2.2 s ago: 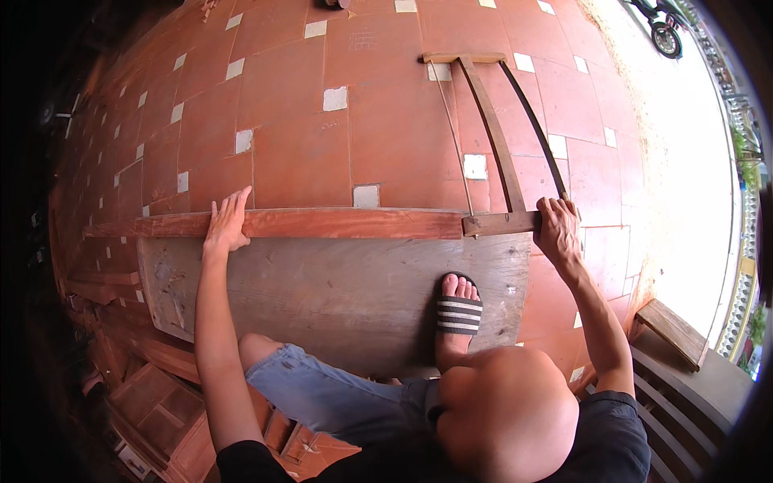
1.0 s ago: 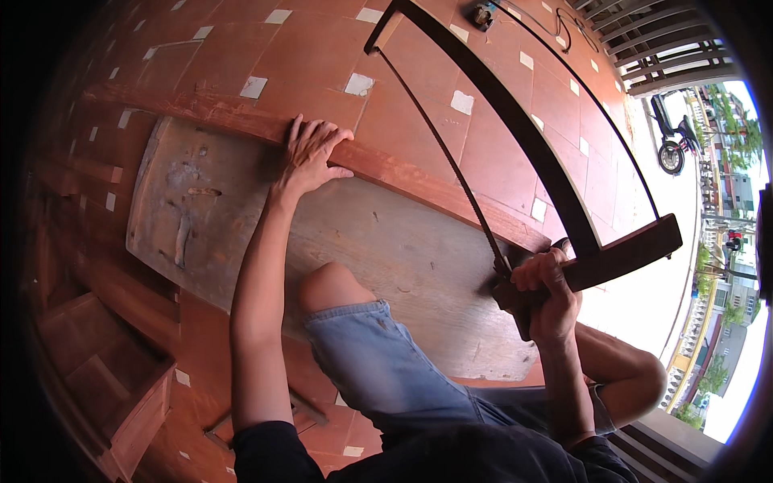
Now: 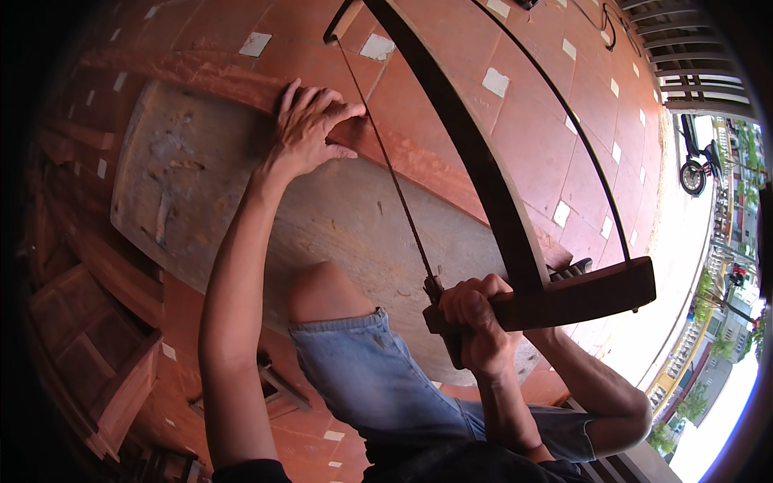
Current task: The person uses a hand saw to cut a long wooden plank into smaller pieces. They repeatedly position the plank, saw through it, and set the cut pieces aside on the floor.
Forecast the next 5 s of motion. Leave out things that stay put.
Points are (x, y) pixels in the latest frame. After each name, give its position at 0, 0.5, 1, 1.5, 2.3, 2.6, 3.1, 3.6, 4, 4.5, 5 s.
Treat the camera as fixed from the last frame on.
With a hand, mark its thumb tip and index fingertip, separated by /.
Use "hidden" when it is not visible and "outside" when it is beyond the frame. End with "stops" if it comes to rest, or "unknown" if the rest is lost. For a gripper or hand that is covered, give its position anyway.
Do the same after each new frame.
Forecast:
wooden frame saw: (469, 135) (472, 137) (477, 145) (481, 153) (474, 145) (452, 104) (501, 187) (478, 163) (471, 130) (493, 187) (496, 195)
left hand: (351, 151)/(361, 110) (354, 151)/(361, 110) (352, 148)/(363, 109) (352, 149)/(360, 108) (353, 153)/(361, 112) (307, 79)/(247, 70) (292, 72)/(243, 93) stops
right hand: (471, 293)/(479, 315) (468, 282)/(477, 305) (469, 288)/(477, 305) (474, 295)/(482, 318) (469, 282)/(473, 306) (439, 206)/(444, 230) (500, 376)/(502, 391) (472, 298)/(477, 320) (450, 229)/(456, 257) (484, 340)/(485, 356) (496, 368)/(497, 382)

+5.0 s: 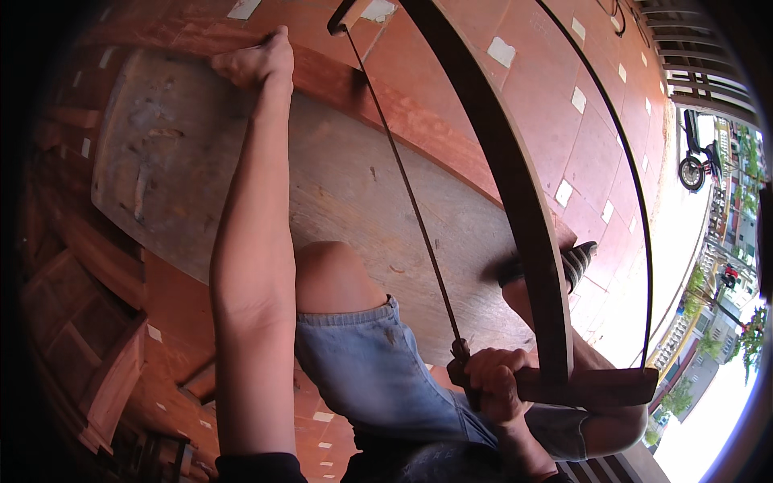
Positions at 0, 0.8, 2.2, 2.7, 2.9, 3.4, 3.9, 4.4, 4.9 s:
wooden frame saw: (507, 163) (501, 149) (480, 101) (508, 158) (475, 84) (510, 154) (496, 137) (472, 86) (730, 149)
left hand: (285, 28)/(229, 54) (287, 24)/(232, 52) (298, 22)/(234, 54) (292, 25)/(233, 55) (305, 20)/(240, 49) (290, 28)/(234, 55) (294, 24)/(235, 56) stops
right hand: (500, 358)/(500, 374) (487, 316)/(487, 336) (451, 199)/(454, 228) (499, 362)/(497, 373) (445, 172)/(448, 201) (498, 350)/(495, 367) (486, 300)/(488, 324) (446, 186)/(453, 216) (733, 300)/(722, 314)

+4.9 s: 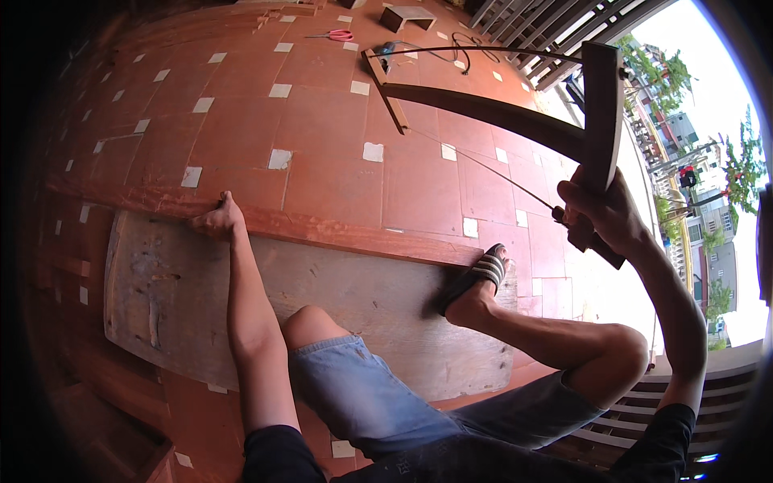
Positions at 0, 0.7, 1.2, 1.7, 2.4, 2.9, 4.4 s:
wooden frame saw: (501, 115) (432, 162) (407, 142) (415, 143) stops
long reddish wooden plank: (284, 227) (277, 248) (249, 232) (246, 231) (277, 216) (288, 254) (273, 328)
left hand: (230, 188)/(197, 218) (213, 209)/(187, 235) (225, 209)/(193, 231) (233, 209)/(201, 231) (236, 228)/(263, 213) (286, 255)/(314, 245) (260, 478)/(261, 459)
right hand: (560, 190)/(569, 205) (424, 223)/(427, 219) (382, 208)/(390, 199) (385, 268)/(383, 241) (517, 258)/(516, 233) (539, 163)/(528, 139) (288, 185)/(290, 186)

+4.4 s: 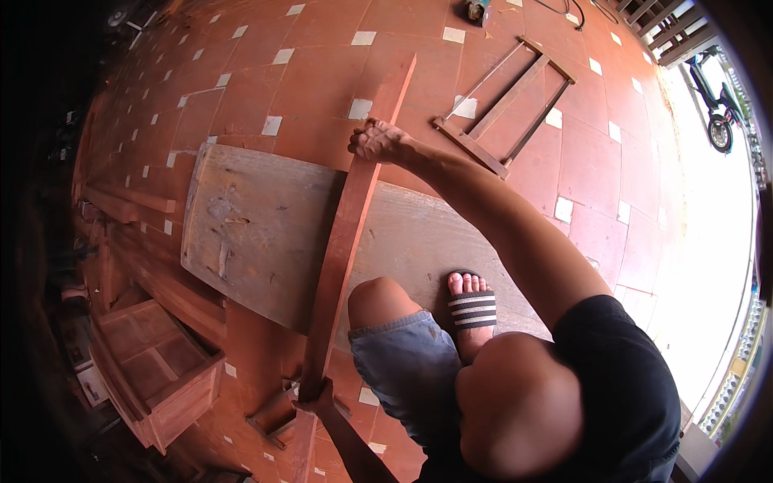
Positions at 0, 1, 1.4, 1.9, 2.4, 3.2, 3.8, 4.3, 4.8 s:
wooden frame saw: (508, 99) (508, 99) (508, 99) (515, 96) (523, 102) (579, 98) (377, 60) (343, 81) (343, 84)
long reddish wooden plank: (336, 272) (330, 271) (326, 270) (328, 237) (330, 212) (329, 262) (328, 224) stops
left hand: (288, 398)/(299, 381) (311, 381)/(323, 368) (326, 374)/(344, 377) (319, 134)/(287, 134) (351, 82)/(323, 76) (339, 141)/(315, 139) (335, 138)/(310, 124) stops
right hand: (366, 133)/(368, 134) (360, 157)/(331, 141) (442, 150)/(438, 123) (494, 179)/(496, 162) (518, 180)/(517, 170) (592, 172)/(597, 189) (431, 147)/(441, 168) (390, 154)/(402, 170) (385, 164)/(399, 175)

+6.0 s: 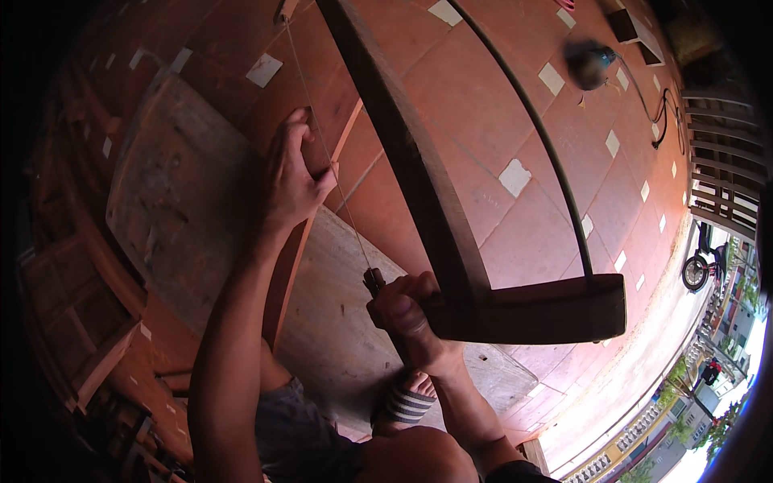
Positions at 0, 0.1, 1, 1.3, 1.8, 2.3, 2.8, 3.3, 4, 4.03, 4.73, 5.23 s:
wooden frame saw: (408, 145) (406, 140) (438, 177) (398, 124) (401, 123) (450, 195) (444, 186) (393, 105) (399, 98) (398, 95) (394, 105) (462, 204)
left hand: (329, 162)/(309, 133) (329, 162)/(310, 133) (332, 163)/(312, 126) (335, 160)/(309, 127) (332, 162)/(307, 138) (330, 163)/(307, 142) (334, 159)/(307, 140) (335, 160)/(311, 140) (340, 159)/(313, 134) (340, 159)/(314, 135) (339, 158)/(312, 138) (322, 164)/(302, 151)
right hand: (397, 299)/(388, 312) (392, 287)/(385, 301) (421, 352)/(425, 359) (378, 233)/(379, 256) (377, 234)/(378, 257) (447, 407)/(447, 408) (435, 378)/(437, 388) (369, 202)/(373, 230) (377, 206)/(378, 236) (370, 190)/(372, 224) (366, 185)/(373, 218) (440, 390)/(448, 399)

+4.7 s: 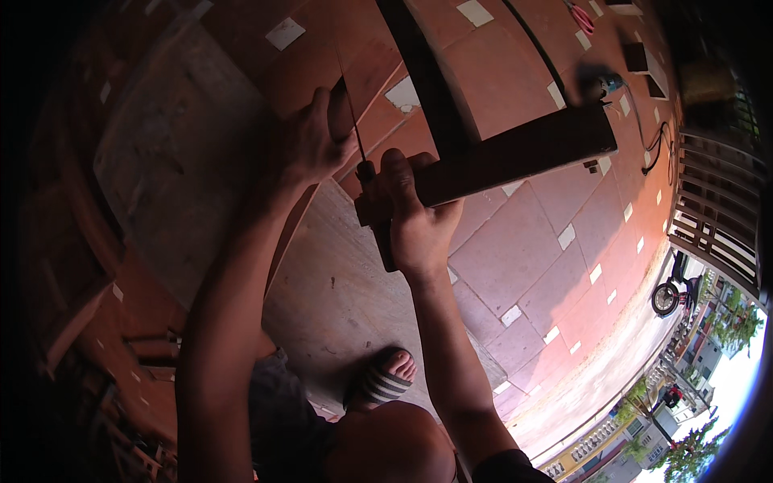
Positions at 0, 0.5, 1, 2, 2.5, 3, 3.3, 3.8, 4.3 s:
wooden frame saw: (432, 85) (477, 187) (459, 139) (610, 120) (568, 178) (557, 259) (552, 263) (556, 278) (550, 279)
long reddish wooden plank: (281, 242) (276, 242) (298, 221) (299, 214) (282, 220) (248, 249) (245, 229) (244, 216) (252, 176)
left hand: (350, 130)/(326, 105) (332, 133)/(314, 117) (352, 132)/(327, 107) (365, 132)/(350, 70) (348, 118)/(304, 70) (171, 315)/(157, 299) (230, 389)/(213, 376) (229, 322)/(219, 308) (236, 314)/(229, 303)
right hand: (391, 155)/(392, 187) (441, 364)/(445, 376) (440, 295)/(439, 317) (533, 291)/(524, 311) (504, 346)/(507, 350) (506, 364)/(501, 374) (502, 358)/(498, 369) (494, 360)/(489, 369) (494, 357)/(488, 367)

